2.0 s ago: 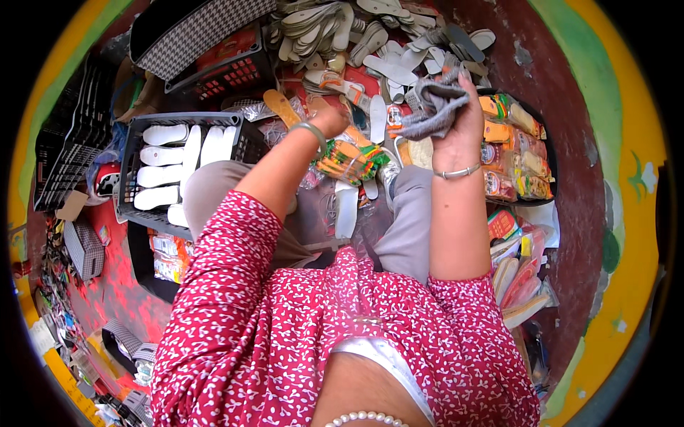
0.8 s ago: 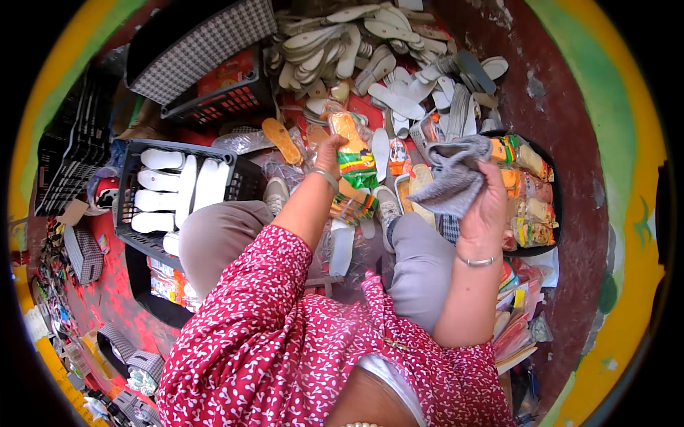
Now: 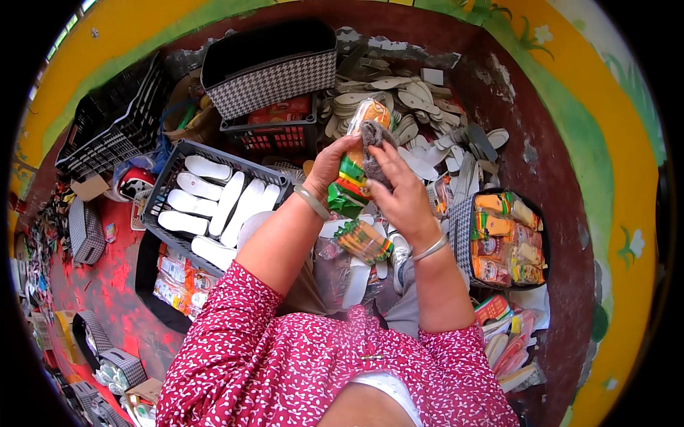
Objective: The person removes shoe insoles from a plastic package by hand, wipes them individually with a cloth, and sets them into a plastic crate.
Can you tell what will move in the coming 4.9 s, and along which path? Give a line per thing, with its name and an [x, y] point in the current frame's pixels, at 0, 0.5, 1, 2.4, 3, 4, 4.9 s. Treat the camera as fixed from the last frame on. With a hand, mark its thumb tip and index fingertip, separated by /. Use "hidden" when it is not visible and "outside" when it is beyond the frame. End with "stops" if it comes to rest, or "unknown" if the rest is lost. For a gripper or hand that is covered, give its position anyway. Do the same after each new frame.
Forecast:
grey cloth: [376, 149] [369, 148] [434, 157] [351, 168] [430, 172] [453, 156] [406, 182]
orange insoles in green-trimmed plastic packaging: [358, 160] [367, 166] [383, 170] [350, 142] [355, 142] [378, 169] [378, 196]
left hand: [355, 137]/[377, 131] [354, 131]/[383, 130] [392, 169]/[402, 146] [329, 121]/[361, 118] [340, 116]/[366, 110] [375, 144]/[394, 147] [394, 164]/[406, 159]
right hand: [374, 175]/[380, 143] [368, 172]/[365, 147] [467, 136]/[450, 126] [356, 195]/[334, 174] [459, 152]/[459, 134] [473, 142]/[466, 123] [411, 141]/[419, 134]

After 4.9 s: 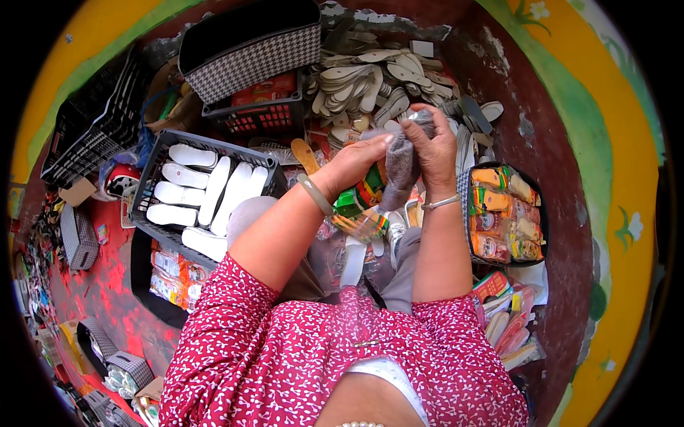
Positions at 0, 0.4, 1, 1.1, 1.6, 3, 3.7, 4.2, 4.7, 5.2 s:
grey cloth: [402, 160] [408, 161] [422, 169] [422, 174] [473, 153] [434, 140] [435, 133] [388, 124] [403, 150] [452, 135]
orange insoles in green-trimmed plastic packaging: [372, 176] [371, 181] [383, 182] [385, 183] [377, 153] [378, 160] [339, 121] [366, 188] [377, 178] [377, 168]
left hand: [388, 140]/[400, 135] [402, 147]/[413, 140] [402, 177]/[414, 162] [397, 178]/[410, 164] [368, 151]/[381, 136] [369, 145]/[377, 139] [345, 111]/[348, 92] [383, 155]/[391, 144] [387, 189]/[405, 164] [382, 170]/[394, 138]
right hand: [406, 116]/[414, 108] [432, 113]/[431, 117] [447, 117]/[442, 122] [447, 124]/[442, 127] [514, 138]/[493, 122] [425, 133]/[425, 131] [459, 128]/[449, 119] [367, 146]/[366, 121] [417, 122]/[402, 125] [497, 136]/[475, 118]

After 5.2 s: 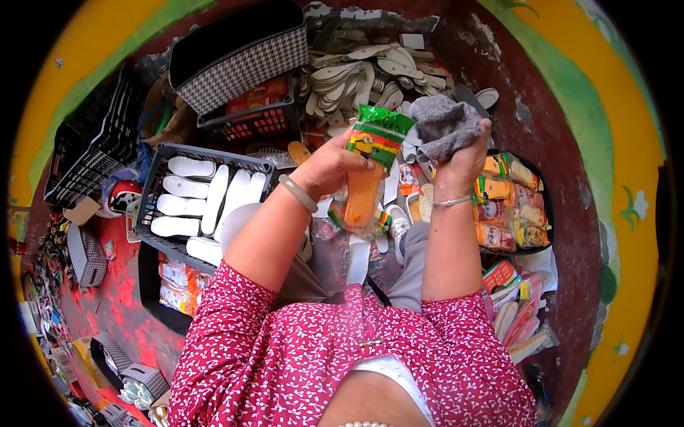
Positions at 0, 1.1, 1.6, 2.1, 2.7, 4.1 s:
grey cloth: [442, 125] [419, 135] [399, 146] [422, 129] [362, 156] [439, 137]
orange insoles in green-trimmed plastic packaging: [369, 165] [352, 152] [371, 154] [356, 149] [352, 185] [373, 162]
left hand: [373, 167]/[383, 134] [351, 145]/[369, 114] [369, 139]/[357, 103] [344, 117]/[374, 113] [342, 117]/[379, 122] [372, 160]/[387, 133]
right hand: [489, 122]/[465, 106] [429, 114]/[408, 117] [398, 127]/[400, 117] [453, 114]/[439, 101] [354, 137]/[368, 104] [440, 106]/[431, 105]

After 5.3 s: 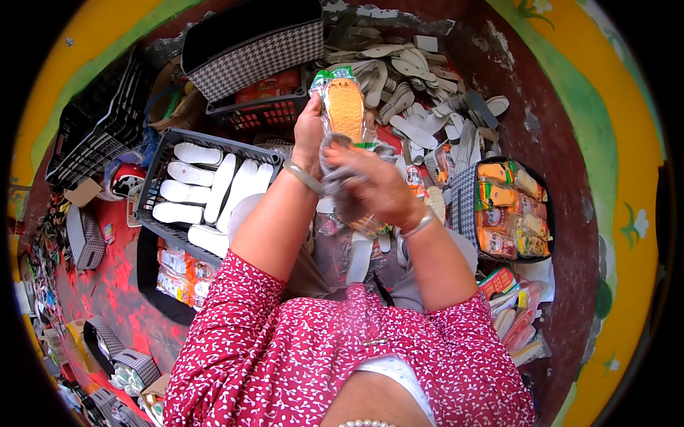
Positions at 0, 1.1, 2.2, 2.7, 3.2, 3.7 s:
grey cloth: [342, 181] [389, 152] [432, 138] [415, 138] [429, 143] [435, 155]
orange insoles in green-trimmed plastic packaging: [343, 117] [384, 105] [347, 97] [343, 90] [381, 108] [395, 166]
left hand: [315, 92]/[353, 88] [379, 115]/[393, 122] [339, 105]/[349, 103] [330, 94]/[344, 91] [382, 122]/[387, 130] [388, 142]/[371, 103]
right hand: [351, 179]/[339, 151] [397, 121]/[401, 124] [447, 110]/[440, 126] [456, 115]/[421, 107] [426, 117]/[425, 118] [415, 153]/[420, 146]

